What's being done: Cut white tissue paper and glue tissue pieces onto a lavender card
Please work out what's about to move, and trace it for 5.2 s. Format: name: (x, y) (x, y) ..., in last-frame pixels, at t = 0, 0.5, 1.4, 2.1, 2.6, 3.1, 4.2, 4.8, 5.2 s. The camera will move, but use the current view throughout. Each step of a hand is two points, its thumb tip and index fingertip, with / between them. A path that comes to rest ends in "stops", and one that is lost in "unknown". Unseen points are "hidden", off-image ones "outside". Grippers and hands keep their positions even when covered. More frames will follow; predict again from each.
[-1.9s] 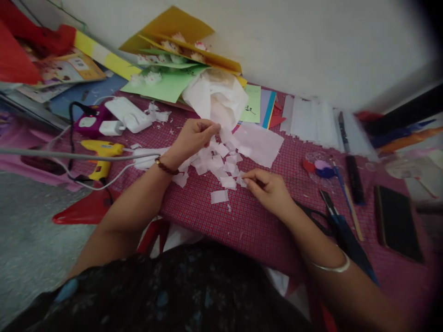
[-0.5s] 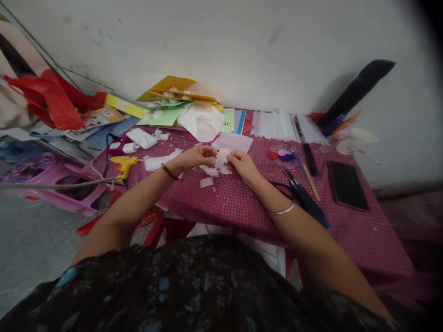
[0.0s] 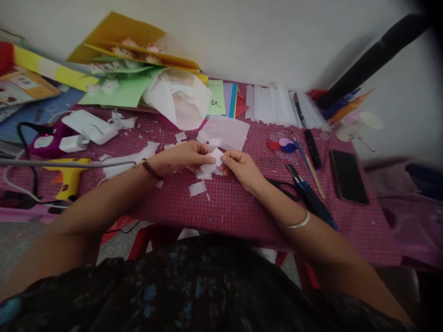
black scissors: (280, 187) (280, 187) (280, 187) (280, 187) (280, 187) (269, 191) (224, 198) (229, 186) (225, 190)
white tissue strip: hidden hidden hidden hidden (127, 205) (179, 206) (178, 187) (175, 188) (183, 179)
left hand: (216, 161)/(209, 165) (203, 169)/(197, 172) (150, 139)/(155, 135) (141, 158)/(141, 142) (128, 187)/(128, 178) (187, 213)/(189, 203) (189, 198)/(198, 167) (184, 179)/(183, 181) (190, 174)/(185, 179)
right hand: (219, 156)/(222, 163) (219, 156)/(220, 163) (219, 162)/(214, 154) (256, 192)/(249, 186) unknown

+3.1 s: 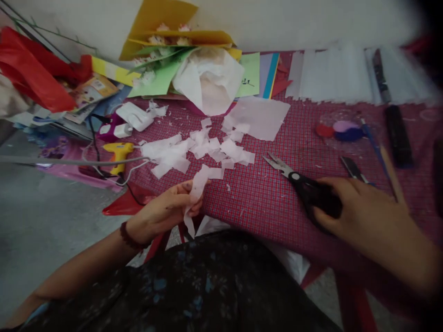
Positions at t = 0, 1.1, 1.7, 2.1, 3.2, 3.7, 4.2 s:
black scissors: (308, 191) (242, 190) (251, 178) (244, 181) (250, 179) (238, 181) (238, 177)
white tissue strip: (197, 192) (195, 173) (194, 174) (202, 166) (199, 159) (209, 162) hidden
left hand: (203, 201)/(206, 190) (204, 186)/(217, 154) (203, 166)/(202, 168) (209, 161)/(204, 166) (201, 159)/(198, 158) (212, 165)/(209, 165) unknown
right hand: (314, 203)/(317, 184) (250, 211)/(238, 188) (258, 194)/(248, 176) (260, 198)/(247, 180) (264, 192)/(251, 182) (251, 198)/(244, 188) (249, 190)/(251, 192)

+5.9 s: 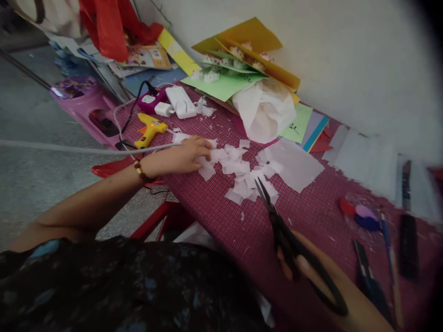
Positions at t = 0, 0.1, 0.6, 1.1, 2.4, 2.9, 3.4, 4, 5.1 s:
black scissors: (284, 237) (284, 239) (273, 235) (277, 234) (277, 231) (269, 235) (272, 234) (273, 234) (271, 229)
white tissue strip: (206, 167) (207, 168) (234, 168) (232, 187) (243, 191) (242, 189) (245, 190) hidden (247, 183)
left hand: (200, 165)/(208, 165) (204, 165)/(205, 167) (235, 161)/(228, 158) (246, 179)/(237, 175) (245, 193)/(238, 194) (248, 198)/(244, 200) (245, 195)/(241, 198) unknown

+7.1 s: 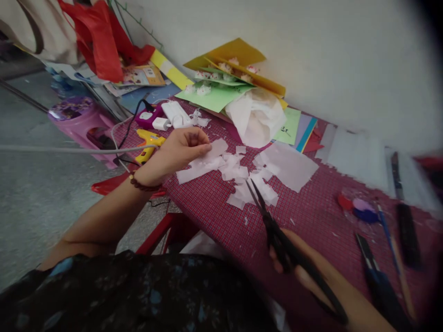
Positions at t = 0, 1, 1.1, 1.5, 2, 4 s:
black scissors: (280, 242) (278, 238) (277, 237) (279, 233) (286, 243) (295, 245)
white tissue strip: (213, 151) (236, 197) (236, 197) (232, 196) (230, 184) hidden
left hand: (213, 149)/(209, 151) (242, 188)/(255, 174) (244, 189)/(256, 173) (240, 192)/(238, 190) (234, 181)/(230, 183) unknown
right hand: (285, 271)/(267, 232) (283, 258)/(264, 250) (281, 258)/(263, 245) (284, 250)/(265, 242) (298, 266)/(273, 245) (299, 264)/(281, 250)

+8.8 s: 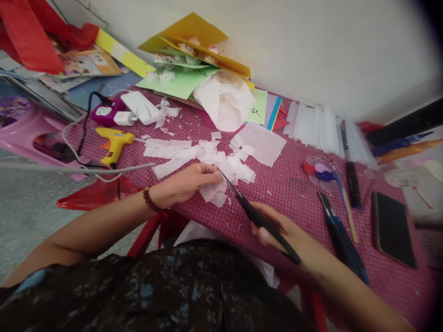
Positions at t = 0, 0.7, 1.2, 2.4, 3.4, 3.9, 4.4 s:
black scissors: (255, 215) (256, 217) (257, 214) (256, 217) (259, 205) stops
white tissue strip: (214, 186) (223, 174) (225, 175) (223, 181) hidden hidden hidden
white tissue strip: (167, 147) (167, 147) (167, 147) (167, 147) hidden hidden (173, 119)
left hand: (225, 180)/(216, 185) (225, 179)/(218, 183) (226, 184)/(223, 185) (222, 189)/(215, 188) (181, 149)/(183, 146) (175, 139)/(178, 142) (175, 121)/(173, 123)
right hand: (251, 230)/(237, 206) (251, 235)/(240, 205) (250, 227)/(241, 204) (251, 232)/(243, 207) (273, 213)/(253, 212) (268, 215)/(252, 215) (271, 222)/(253, 218)

